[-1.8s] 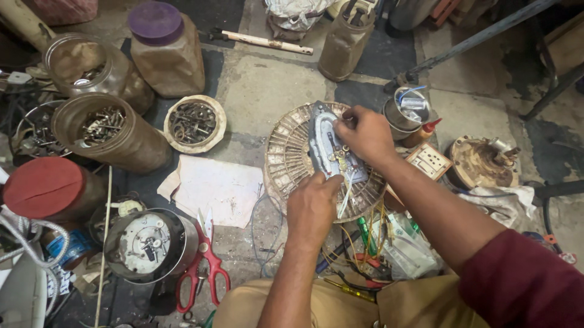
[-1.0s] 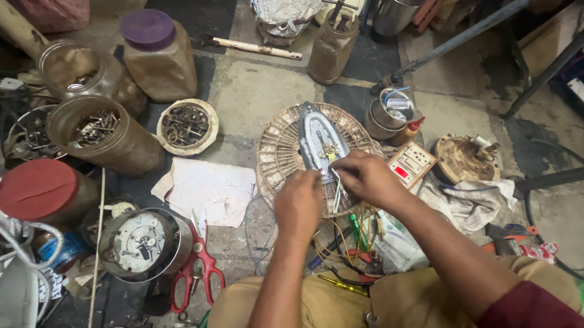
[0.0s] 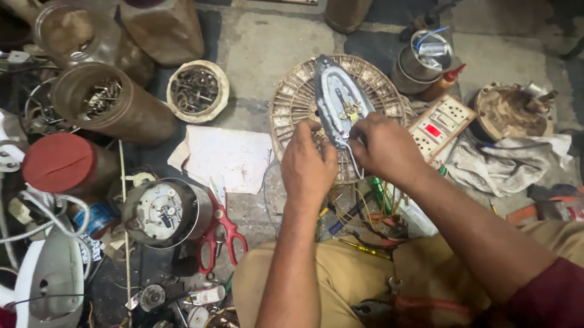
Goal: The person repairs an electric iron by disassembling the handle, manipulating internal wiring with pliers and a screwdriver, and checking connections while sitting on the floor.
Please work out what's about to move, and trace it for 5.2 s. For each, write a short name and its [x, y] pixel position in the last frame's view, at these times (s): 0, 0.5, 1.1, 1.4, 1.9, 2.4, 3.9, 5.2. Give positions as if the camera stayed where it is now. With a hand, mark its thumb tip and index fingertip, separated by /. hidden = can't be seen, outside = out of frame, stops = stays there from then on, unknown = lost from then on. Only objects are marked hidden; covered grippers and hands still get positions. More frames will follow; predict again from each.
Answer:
left hand: [327, 142]/[314, 125] [323, 144]/[316, 128] [322, 145]/[316, 129] [333, 149]/[331, 135] [356, 139]/[354, 130] [364, 137]/[363, 131] [351, 140]/[353, 137] [337, 158]/[339, 154]
right hand: [352, 144]/[356, 136] [356, 146]/[355, 140] [357, 140]/[362, 138] [376, 126]/[380, 124] [379, 132]/[377, 126] [375, 135]/[370, 129] [369, 140]/[367, 134] [356, 141]/[363, 140]

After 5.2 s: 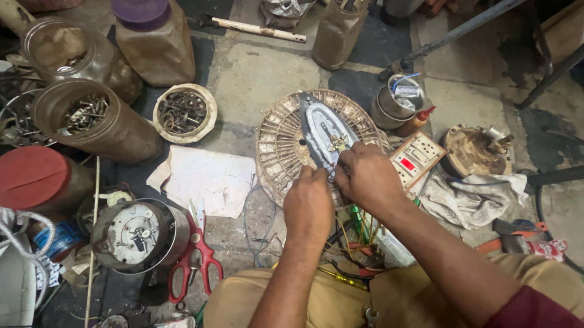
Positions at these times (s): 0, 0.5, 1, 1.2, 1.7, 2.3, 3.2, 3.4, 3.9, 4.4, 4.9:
yellow-handled tester screwdriver: [345, 280] [345, 280] [345, 280] [345, 280] [345, 280] [345, 280] [345, 280] [345, 280] [322, 275] [323, 265] [411, 188]
left hand: [321, 184]/[323, 180] [324, 183]/[324, 177] [326, 185]/[327, 166] [334, 189]/[335, 162] [337, 172]/[339, 162] stops
right hand: [339, 169]/[346, 168] [339, 172]/[346, 167] [342, 170]/[344, 163] [344, 171]/[347, 163] [342, 166]/[349, 166] [345, 164]/[346, 162] [355, 290]/[356, 285] [350, 288]/[357, 285] [330, 282]/[336, 278] [323, 273]/[328, 266] [399, 202]/[399, 181]

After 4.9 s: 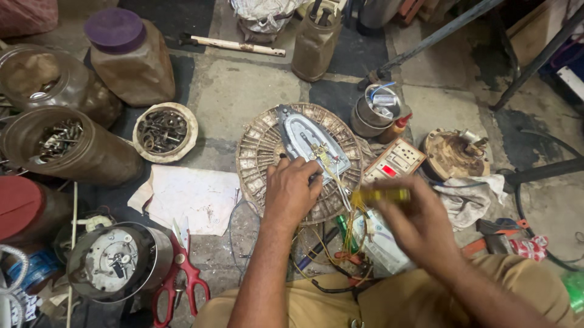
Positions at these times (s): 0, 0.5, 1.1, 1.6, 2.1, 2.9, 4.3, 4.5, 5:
yellow-handled tester screwdriver: [376, 196] [340, 164] [333, 165] [333, 165] [330, 168] [328, 168] hidden [310, 173] [314, 169]
right hand: [377, 210]/[376, 188] [347, 175]/[346, 149] [334, 173]/[340, 146] [346, 172]/[345, 148] [345, 176]/[342, 150] [344, 176]/[338, 155] [325, 186]/[313, 155] [330, 185]/[318, 151] [322, 188]/[312, 163]

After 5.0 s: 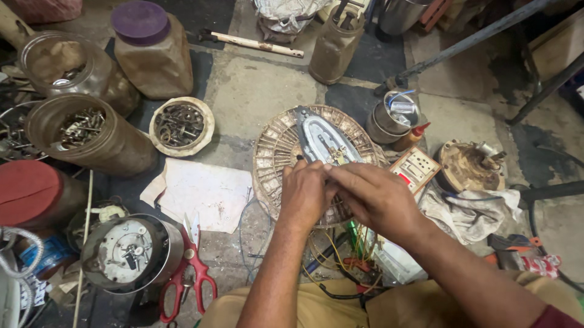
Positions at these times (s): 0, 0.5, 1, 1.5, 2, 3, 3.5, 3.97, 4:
yellow-handled tester screwdriver: [347, 172] [349, 168] [350, 165] [348, 167] [385, 155] [369, 172] stops
left hand: [335, 187]/[336, 173] [337, 185]/[337, 173] [324, 182]/[331, 170] [327, 185]/[330, 174] [335, 193]/[325, 183] [343, 203]/[349, 189] [343, 198]/[349, 188] [340, 189]/[352, 175] [340, 188]/[351, 175]
right hand: [340, 190]/[333, 164] [340, 188]/[335, 157] [349, 176]/[345, 145] [349, 177]/[342, 147] [377, 157]/[377, 131] [359, 175]/[360, 153] stops

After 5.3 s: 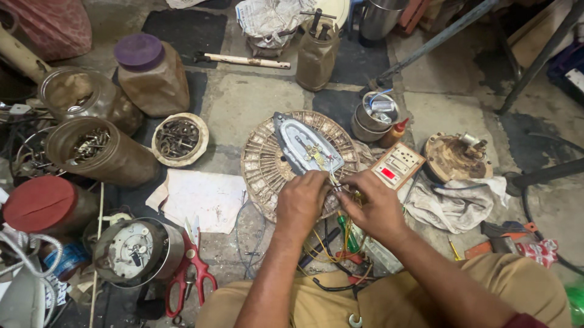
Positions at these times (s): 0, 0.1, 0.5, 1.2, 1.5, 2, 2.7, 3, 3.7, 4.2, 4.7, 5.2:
yellow-handled tester screwdriver: [356, 194] [358, 192] [351, 160] [346, 155] [346, 155] [341, 153] [344, 154] [345, 155] [344, 154] hidden hidden hidden
left hand: [328, 188]/[326, 179] [328, 187]/[324, 181] [328, 189]/[323, 185] [328, 179]/[324, 178] [329, 178]/[324, 178] [328, 179]/[323, 178] [329, 178]/[323, 177] [324, 182]/[320, 170] [317, 181]/[317, 169] [313, 183]/[317, 170] [338, 207]/[340, 191] [330, 203]/[336, 189]
right hand: [342, 193]/[344, 181] [339, 194]/[344, 177] [333, 163]/[337, 161] [329, 152]/[329, 159] [331, 152]/[330, 159] [328, 152]/[326, 159] [333, 153]/[325, 152] [332, 159]/[329, 153] [332, 157]/[329, 154] [339, 206]/[337, 198] [343, 205]/[347, 201] [347, 210]/[348, 204]

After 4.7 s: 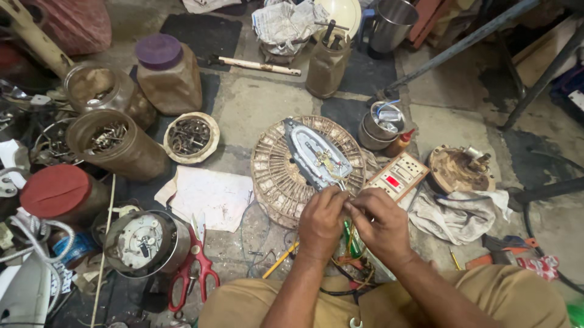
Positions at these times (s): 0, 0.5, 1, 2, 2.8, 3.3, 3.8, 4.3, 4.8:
left hand: [344, 209]/[346, 193] [336, 204]/[342, 191] [334, 204]/[342, 189] [332, 184]/[330, 180] [329, 188]/[328, 184] [335, 186]/[333, 181] [354, 187]/[358, 180] [360, 183]/[363, 176] [355, 186]/[357, 176]
right hand: [349, 206]/[353, 202] [353, 211]/[354, 205] [353, 211]/[354, 207] [371, 180]/[374, 180] [382, 177]/[381, 181] [378, 174]/[381, 175] [377, 176]/[379, 177] [374, 177]/[377, 175] [371, 180]/[374, 181]

